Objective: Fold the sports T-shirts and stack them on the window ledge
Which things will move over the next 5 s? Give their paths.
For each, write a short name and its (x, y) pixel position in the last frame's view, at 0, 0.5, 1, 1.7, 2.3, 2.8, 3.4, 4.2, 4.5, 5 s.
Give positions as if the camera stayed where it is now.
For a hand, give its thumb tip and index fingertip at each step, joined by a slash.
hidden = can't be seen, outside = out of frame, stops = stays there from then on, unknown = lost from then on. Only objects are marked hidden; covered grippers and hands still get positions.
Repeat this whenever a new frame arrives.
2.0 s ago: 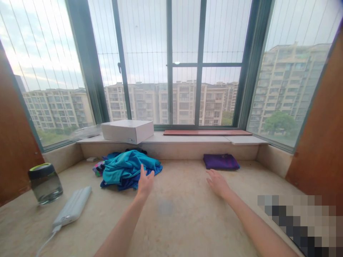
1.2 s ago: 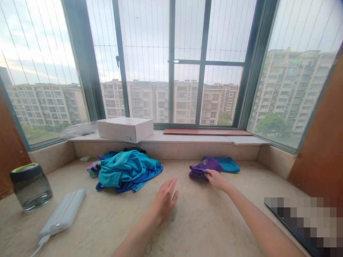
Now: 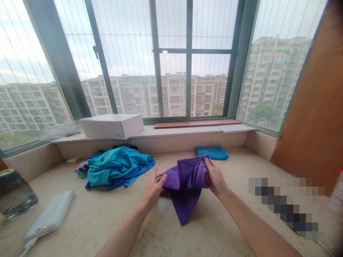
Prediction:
purple sports T-shirt: (185, 184) (187, 188) (189, 199) (183, 183) (183, 183) (151, 169) (120, 157) stops
blue T-shirt with white print: (212, 152) (212, 152) (212, 152) (212, 152) (212, 152) (212, 152) (211, 152) (184, 173) (176, 194) (177, 193)
left hand: (166, 174)/(163, 169) (177, 191)/(181, 186) (176, 183)/(178, 182) (149, 167)/(152, 170) (175, 181)/(172, 175) unknown
right hand: (203, 157)/(201, 160) (202, 162)/(199, 162) (187, 181)/(187, 167) (226, 153)/(219, 154) (184, 187)/(179, 190) (192, 179)/(191, 183) (207, 157)/(208, 150) (194, 161)/(189, 168) (186, 178)/(186, 171) (185, 181)/(183, 185)

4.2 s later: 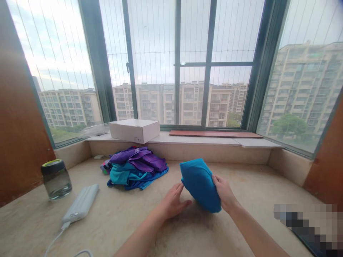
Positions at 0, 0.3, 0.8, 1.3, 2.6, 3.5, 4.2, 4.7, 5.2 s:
blue T-shirt with white print: (201, 185) (194, 205) (195, 205) (193, 193) (216, 196) (211, 207) (189, 188) (203, 198) (200, 192)
left hand: (191, 202)/(189, 183) (192, 191)/(191, 193) (190, 191)/(194, 186) (184, 185)/(187, 181) (201, 214)/(202, 202) (205, 223)/(207, 203) (184, 186)/(185, 185) (192, 192)/(191, 183) (172, 172)/(168, 166)
right hand: (210, 174)/(205, 180) (201, 189)/(201, 182) (201, 193)/(197, 196) (210, 186)/(211, 178) (204, 202)/(198, 188) (215, 193)/(206, 194) (202, 201)/(196, 186) (207, 195)/(202, 185) (223, 179)/(218, 178)

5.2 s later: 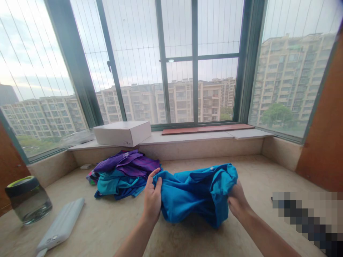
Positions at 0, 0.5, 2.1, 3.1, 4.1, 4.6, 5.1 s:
blue T-shirt with white print: (194, 194) (191, 198) (134, 183) (157, 212) (173, 255) (157, 227) (189, 216)
left hand: (163, 175)/(159, 169) (191, 206)/(183, 178) (177, 201)/(182, 191) (140, 183)/(145, 178) (162, 207)/(164, 203) (122, 174)/(129, 176) (121, 140)/(122, 148)
right hand: (218, 176)/(214, 175) (203, 197)/(196, 187) (201, 202)/(193, 201) (178, 213)/(174, 197) outside (179, 225)/(176, 231) (222, 150)/(216, 158)

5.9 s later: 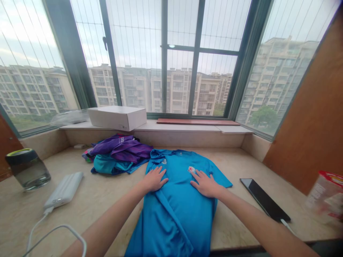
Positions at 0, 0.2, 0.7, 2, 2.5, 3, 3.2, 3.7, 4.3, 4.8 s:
blue T-shirt with white print: (180, 200) (188, 196) (192, 202) (183, 185) (185, 191) (182, 193) (182, 192) (180, 196) (177, 195) (180, 192)
left hand: (168, 180)/(166, 170) (167, 187)/(165, 175) (183, 220)/(186, 212) (170, 153)/(167, 148) (161, 166)/(159, 160) (153, 159)/(154, 158) (151, 156)/(153, 155) (151, 158)/(155, 158) (160, 170)/(158, 166) (166, 165)/(166, 165)
right hand: (190, 181)/(190, 171) (203, 171)/(199, 168) (185, 188)/(184, 176) (192, 166)/(194, 160) (216, 162)/(216, 164) (218, 162)/(219, 162) (210, 154)/(210, 150) (194, 172)/(194, 165) (181, 165)/(184, 160) (183, 167)/(185, 161)

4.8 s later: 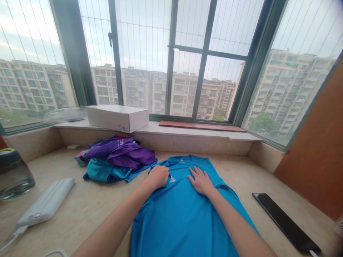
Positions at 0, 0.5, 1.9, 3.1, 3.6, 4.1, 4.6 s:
blue T-shirt with white print: (185, 206) (187, 200) (185, 207) (185, 207) (188, 205) (187, 203) (188, 190)
left hand: (170, 173)/(168, 173) (174, 162)/(172, 158) (136, 160)/(139, 169) (176, 173)/(174, 168) (177, 172)/(173, 165) (173, 166)/(170, 160) (161, 160)/(160, 158)

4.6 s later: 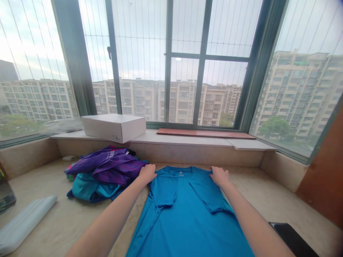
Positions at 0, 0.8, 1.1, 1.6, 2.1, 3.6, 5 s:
blue T-shirt with white print: (186, 212) (186, 209) (187, 246) outside outside (176, 197) (181, 225)
left hand: (156, 174)/(155, 171) (155, 147)/(156, 146) (150, 185)/(155, 183) (154, 201)/(155, 205) unknown
right hand: (212, 175)/(211, 171) (212, 147)/(212, 148) (220, 195)/(217, 192) (216, 199)/(212, 193) (223, 225)/(215, 220) (223, 177)/(218, 174) (211, 179)/(209, 177)

